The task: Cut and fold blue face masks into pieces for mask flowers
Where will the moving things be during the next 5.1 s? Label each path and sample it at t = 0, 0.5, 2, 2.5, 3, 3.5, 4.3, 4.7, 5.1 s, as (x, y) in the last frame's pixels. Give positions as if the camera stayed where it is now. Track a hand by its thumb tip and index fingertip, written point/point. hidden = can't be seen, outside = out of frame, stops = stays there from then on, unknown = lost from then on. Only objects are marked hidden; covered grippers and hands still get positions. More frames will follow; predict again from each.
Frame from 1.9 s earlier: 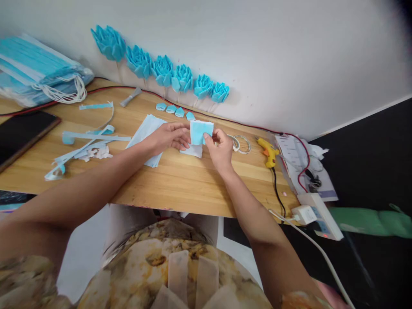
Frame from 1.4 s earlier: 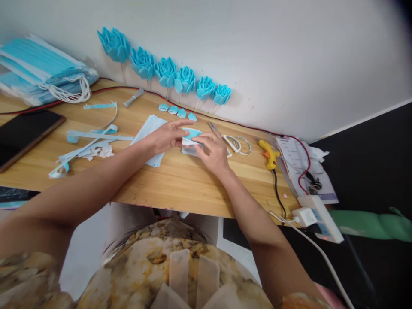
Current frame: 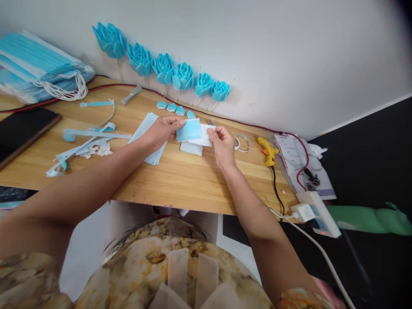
small blue-and-white cut mask pieces: (191, 130) (182, 118) (191, 147) (189, 146) (195, 140) (192, 139) (211, 135) (190, 151) (189, 145)
left hand: (189, 121)/(184, 128) (179, 116)/(176, 117) (195, 138)/(196, 125) (182, 118)/(185, 118) (194, 127)/(194, 114) (188, 138)/(194, 121) (187, 148)/(198, 131) (181, 145)/(198, 126) (191, 135)/(197, 121)
right hand: (209, 127)/(211, 136) (195, 140)/(196, 136) (190, 144)/(194, 133) (192, 141)/(191, 134) (193, 139)/(199, 139) (190, 144)/(192, 127) (213, 129)/(211, 128) (190, 149)/(190, 138) (194, 142)/(196, 143)

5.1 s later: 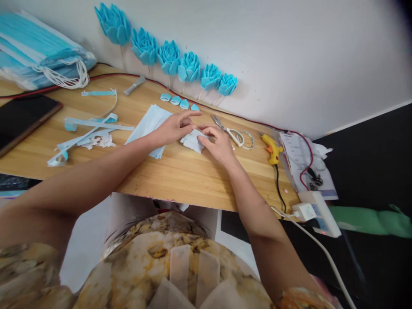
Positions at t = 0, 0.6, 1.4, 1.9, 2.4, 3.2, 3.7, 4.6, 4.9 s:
small blue-and-white cut mask pieces: (193, 140) (194, 144) (199, 131) (201, 131) (199, 130) (198, 136) (204, 130) (202, 134) (198, 139)
left hand: (195, 129)/(202, 115) (197, 140)/(200, 137) (196, 132)/(193, 130) (195, 130)/(192, 132) (198, 127)/(192, 128) (200, 137)/(195, 137) (201, 138)/(192, 140) (180, 123)/(183, 122) (180, 124)/(183, 123)
right hand: (199, 137)/(200, 138) (199, 137)/(197, 135) (200, 134)/(199, 123) (200, 135)/(199, 127) (199, 135)/(199, 127) (202, 130)/(205, 138) (214, 122)/(210, 130) (213, 124)/(207, 131) (209, 129)/(205, 136)

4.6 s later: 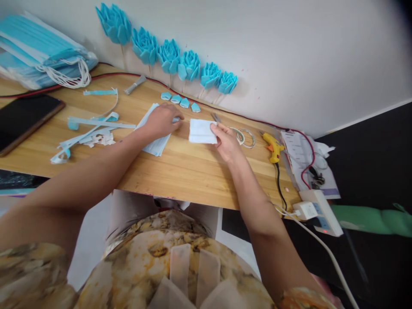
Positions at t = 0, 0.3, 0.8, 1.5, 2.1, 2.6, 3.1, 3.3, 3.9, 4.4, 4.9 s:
small blue-and-white cut mask pieces: (202, 131) (198, 136) (208, 132) (202, 131) (230, 132) (197, 138) stops
trimmed blue-and-white face mask: (155, 141) (155, 141) (155, 141) (155, 141) (155, 141) (159, 140) (161, 123) (167, 123) (236, 98) (246, 127) (213, 142)
left hand: (181, 122)/(184, 121) (181, 123)/(183, 122) (179, 117)/(181, 117) (167, 115)/(169, 115) (167, 115)/(171, 111) (167, 116)/(172, 109) (164, 96)/(169, 89) (177, 98)/(183, 92) (187, 101)/(189, 81) (180, 109)/(184, 100) (179, 113)/(184, 106)
right hand: (214, 122)/(208, 129) (209, 127)/(206, 134) (212, 123)/(209, 131) (214, 123)/(211, 127) (222, 120)/(217, 129) (206, 134)/(201, 127) (207, 125)/(201, 120) (190, 127)/(189, 110) (231, 99)/(223, 99) (236, 108)/(215, 112) (219, 127)/(212, 132)

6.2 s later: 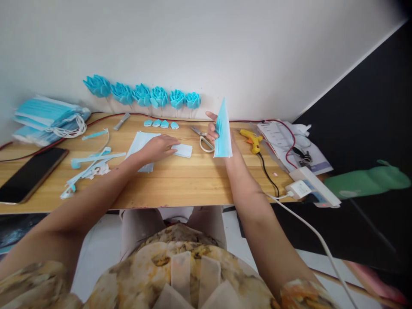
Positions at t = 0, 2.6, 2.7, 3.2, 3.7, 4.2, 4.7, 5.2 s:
trimmed blue-and-white face mask: (223, 132) (222, 146) (191, 151) (191, 144) (223, 143) (198, 147) (182, 145) (174, 139)
left hand: (176, 149)/(180, 144) (185, 159)/(188, 161) (185, 158)/(190, 157) (185, 158)/(190, 159) (185, 159)/(188, 160) (183, 155)/(189, 156) (178, 135)/(177, 142) (165, 121)/(164, 130)
right hand: (214, 112)/(205, 113) (197, 124)/(198, 140) (186, 136)/(198, 147) (192, 128)/(200, 142) (202, 118)/(198, 135) (188, 129)/(194, 142) (187, 125)/(185, 134) (183, 129)/(185, 132)

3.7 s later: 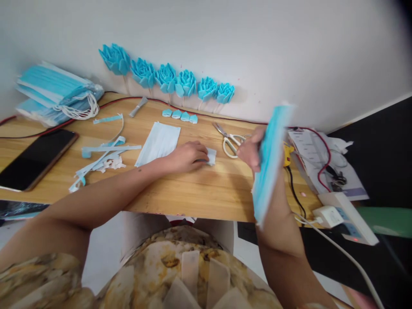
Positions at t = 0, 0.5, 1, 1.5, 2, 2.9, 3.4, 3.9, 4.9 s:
trimmed blue-and-white face mask: (270, 161) (229, 155) (207, 148) (198, 139) (203, 130) (200, 128) (199, 144) (200, 129) (198, 141)
left hand: (206, 163)/(208, 164) (204, 159)/(209, 159) (205, 136)/(200, 143) (192, 117)/(188, 126) (201, 137)/(199, 131) (194, 131)/(193, 129) (193, 132)/(188, 138) (193, 124)/(193, 129) (194, 128)/(185, 138)
right hand: (250, 125)/(233, 141) (222, 134)/(223, 147) (219, 126)/(210, 134) (212, 131)/(210, 132) (215, 129)/(209, 130) (210, 134)/(208, 134) (216, 137)/(218, 139) (213, 130)/(210, 137) (212, 138)/(213, 139)

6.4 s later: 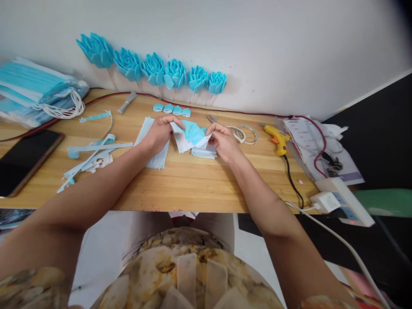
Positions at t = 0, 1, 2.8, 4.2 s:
trimmed blue-and-white face mask: (191, 135) (194, 120) (194, 126) (193, 129)
left hand: (185, 121)/(181, 128) (181, 111)/(181, 124) (184, 116)/(181, 126) (183, 114)/(178, 127)
right hand: (206, 132)/(208, 134) (209, 120)/(205, 135) stops

